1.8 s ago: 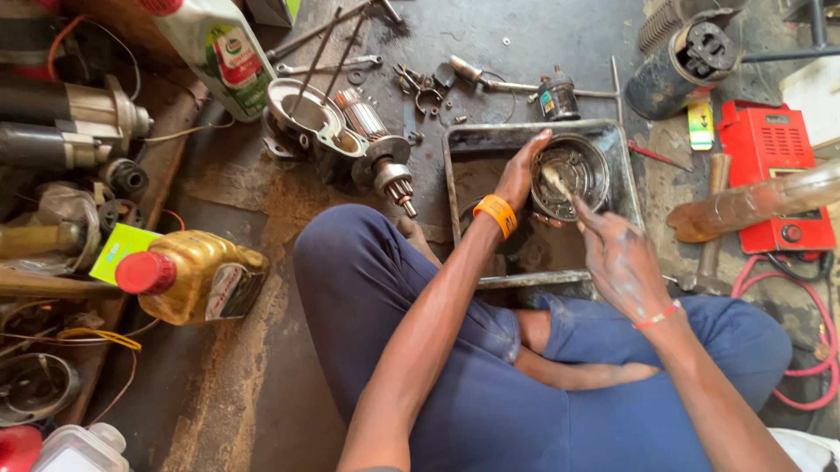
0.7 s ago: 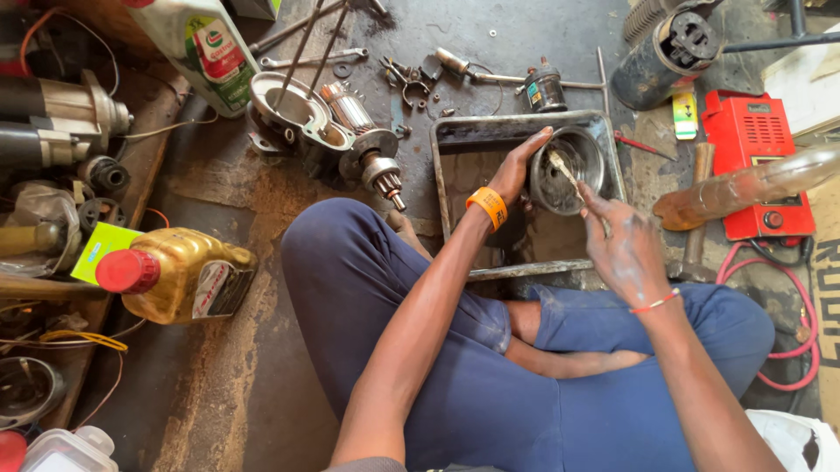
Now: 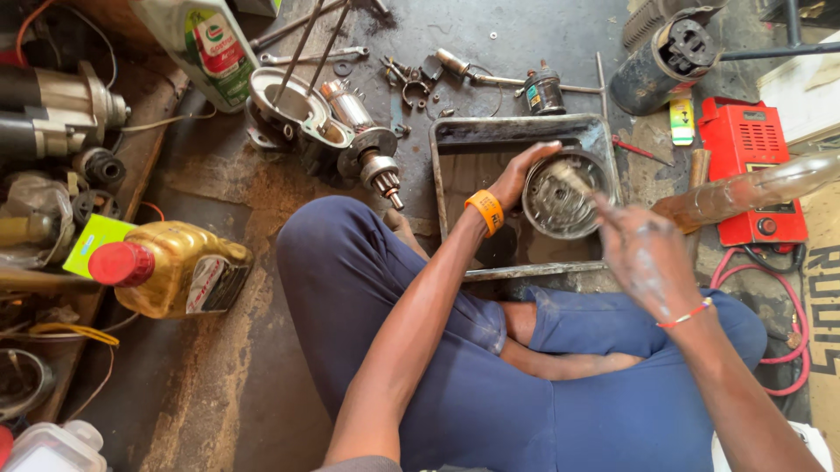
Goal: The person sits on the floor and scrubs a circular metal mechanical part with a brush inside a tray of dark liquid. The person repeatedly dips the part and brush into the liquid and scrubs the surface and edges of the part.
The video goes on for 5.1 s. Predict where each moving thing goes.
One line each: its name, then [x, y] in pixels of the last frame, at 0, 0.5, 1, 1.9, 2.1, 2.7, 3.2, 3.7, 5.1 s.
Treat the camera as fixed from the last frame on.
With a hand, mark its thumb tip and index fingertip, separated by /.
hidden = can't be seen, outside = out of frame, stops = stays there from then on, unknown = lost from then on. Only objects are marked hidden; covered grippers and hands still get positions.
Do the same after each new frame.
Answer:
round metal end cap: [567, 194] [570, 190] [566, 200] [561, 197] [563, 194] [563, 202] [564, 207] [557, 210] [556, 222]
toothbrush: [585, 191] [585, 188] [581, 205] [559, 211] [558, 224] [554, 208] [553, 211] [543, 222] [591, 237]
left hand: [541, 146]/[562, 147] [544, 142]/[562, 137] [554, 153]/[573, 148] [547, 144]/[564, 138] [536, 139]/[559, 143] [541, 146]/[563, 158] [548, 152]/[568, 165] [551, 159]/[568, 173] [559, 171]/[573, 179]
right hand: [594, 227]/[585, 201] [598, 223]/[590, 197] [595, 232]/[583, 209] [585, 247]/[575, 223] [574, 249]/[564, 221] [574, 237]/[563, 219] [581, 243]/[567, 216] [579, 258]/[558, 229] [636, 265]/[629, 253]

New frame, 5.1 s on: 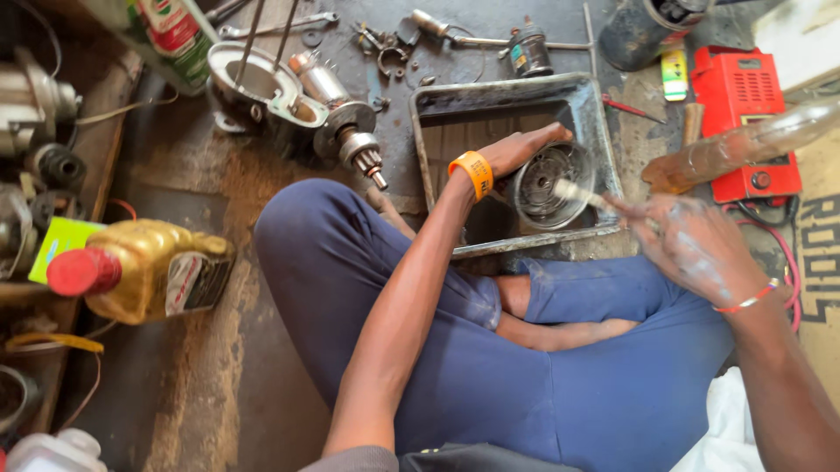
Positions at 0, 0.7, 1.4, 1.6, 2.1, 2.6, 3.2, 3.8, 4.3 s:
round metal end cap: [553, 185] [558, 177] [533, 136] [539, 161] [546, 183] [561, 170] [531, 191] [535, 178] [536, 158]
toothbrush: [591, 199] [581, 214] [608, 175] [621, 171] [633, 174] [634, 168] [637, 174] [593, 174] [573, 183]
left hand: [554, 130]/[568, 138] [553, 135]/[576, 129] [539, 138]/[515, 121] [535, 145]/[521, 122] [551, 213]/[576, 198] [547, 171]/[557, 146] [517, 170]/[513, 160] [528, 144]/[514, 160] [527, 120]/[515, 138]
right hand: [639, 226]/[632, 214] [608, 242]/[593, 211] [628, 214]/[621, 185] [628, 201]/[623, 176] [634, 197]/[631, 174] [636, 194]/[629, 170] [640, 198]/[631, 174] [609, 204]/[595, 179] [590, 208]/[586, 192]

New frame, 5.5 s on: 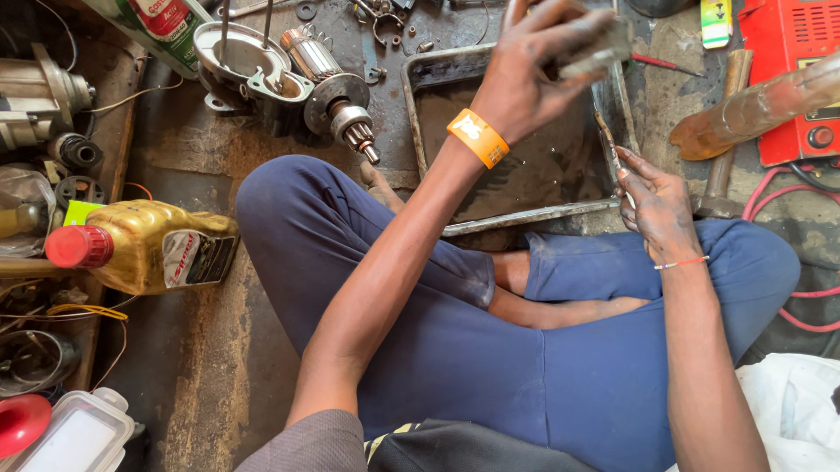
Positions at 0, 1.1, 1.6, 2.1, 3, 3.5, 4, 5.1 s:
round metal end cap: [591, 46] [559, 121] [552, 118] [541, 109] [546, 105] [550, 95] [563, 94] [556, 79]
toothbrush: [612, 151] [564, 138] [548, 162] [525, 162] [558, 125] [573, 138] [595, 104] [556, 145]
left hand: [593, 68]/[607, 12] [549, 70]/[558, 78] [541, 66]/[543, 90] [540, 58]/[528, 80] [552, 55]/[537, 65] [562, 60]/[538, 65] [581, 74]/[556, 67] [547, 71]/[523, 41]
right hand: [618, 175]/[613, 153] [593, 170]/[568, 143] [583, 190]/[559, 160] [557, 194]/[547, 173] [564, 152]/[558, 122] [600, 163]/[584, 150] [617, 156]/[611, 142] [568, 171]/[565, 145]

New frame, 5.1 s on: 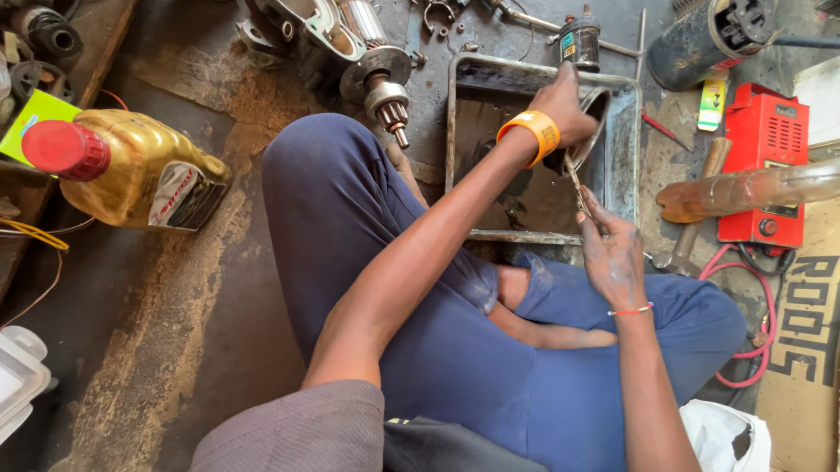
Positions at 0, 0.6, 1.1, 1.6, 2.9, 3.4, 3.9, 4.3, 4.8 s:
round metal end cap: [587, 127] [567, 161] [582, 172] [584, 156] [573, 169] [577, 171] [601, 159] [608, 159] [590, 160]
toothbrush: [577, 187] [594, 200] [572, 212] [560, 211] [577, 215] [573, 228] [609, 203] [588, 216] [596, 209]
left hand: [583, 117]/[569, 81] [614, 138]/[579, 138] [621, 167]/[586, 145] [616, 159]/[581, 144] [593, 165]/[575, 150] [581, 175]/[581, 146] [591, 147]/[601, 122] [591, 156]/[609, 124] [573, 148]/[593, 128]
right hand: [580, 215]/[583, 191] [597, 234]/[593, 219] [584, 247]/[582, 221] [575, 250]/[572, 232] [581, 249]/[586, 227] [570, 247]/[572, 220] [625, 245]/[624, 236] [586, 244]/[585, 219] [598, 246]/[590, 219]

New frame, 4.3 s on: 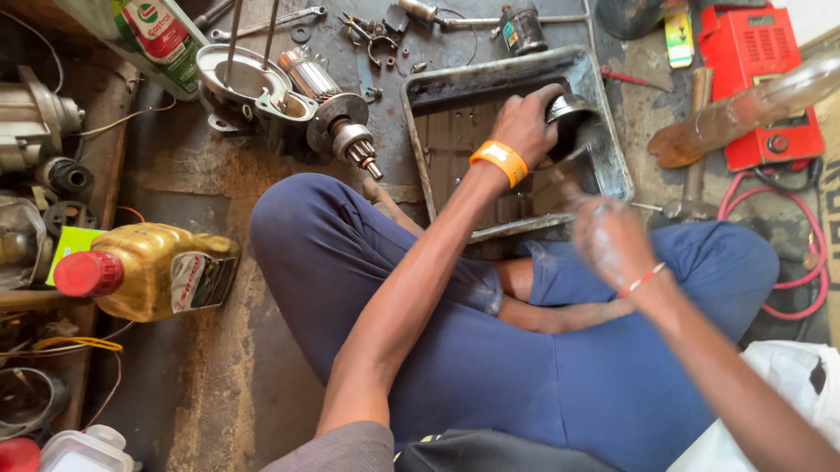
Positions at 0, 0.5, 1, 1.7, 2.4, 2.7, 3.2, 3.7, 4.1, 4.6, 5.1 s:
round metal end cap: [570, 123] [554, 130] [550, 126] [533, 132] [564, 158] [560, 176] [563, 178] [562, 185] [546, 171] [518, 142] [548, 137]
toothbrush: [567, 184] [574, 174] [532, 197] [550, 181] [634, 163] [636, 173] [634, 173] [633, 176] [623, 183] [534, 177] [540, 182]
left hand: [553, 126]/[557, 91] [534, 125]/[544, 101] [537, 123]/[546, 97] [517, 105]/[506, 94] [540, 113]/[550, 131] [537, 133]/[543, 154] [530, 140]/[540, 151] [533, 137]/[535, 146] [537, 127]/[540, 143] [527, 132]/[499, 117] [520, 142]/[528, 115]
right hand: [575, 210]/[566, 187] [590, 207]/[573, 184] [548, 221]/[541, 197] [567, 220]/[560, 193] [640, 185]/[629, 161] [647, 182]/[627, 164] [644, 181]/[622, 166] [643, 181]/[621, 167] [627, 188]/[608, 171] [554, 194]/[546, 177] [550, 195]/[547, 180]

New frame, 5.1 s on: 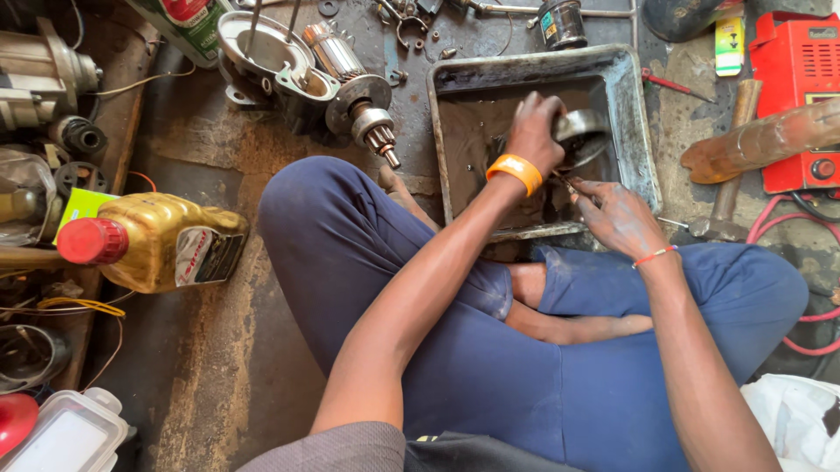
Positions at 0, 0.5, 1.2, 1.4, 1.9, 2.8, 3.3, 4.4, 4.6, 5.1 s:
round metal end cap: [580, 136] [597, 179] [575, 153] [574, 154] [579, 151] [581, 130] [589, 151] [594, 130] [607, 107] [657, 90]
toothbrush: [567, 185] [612, 200] [598, 197] [593, 201] [588, 195] [659, 166] [669, 168] [622, 184] [628, 175] [673, 157]
left hand: [550, 139]/[561, 112] [576, 175]/[590, 146] [567, 135]/[582, 107] [566, 133]/[575, 109] [567, 125]/[582, 107] [560, 114]/[574, 84] [564, 145]/[587, 113] [576, 122]/[603, 99] [603, 111]/[618, 82] [622, 106]/[657, 53]
right hand: [576, 199]/[574, 183] [625, 218]/[620, 203] [619, 215]/[607, 198] [615, 221]/[602, 201] [610, 211]/[600, 180] [667, 203]/[670, 171] [682, 217]/[684, 182] [640, 219]/[633, 188] [644, 213]/[640, 179] [674, 175]/[677, 136]

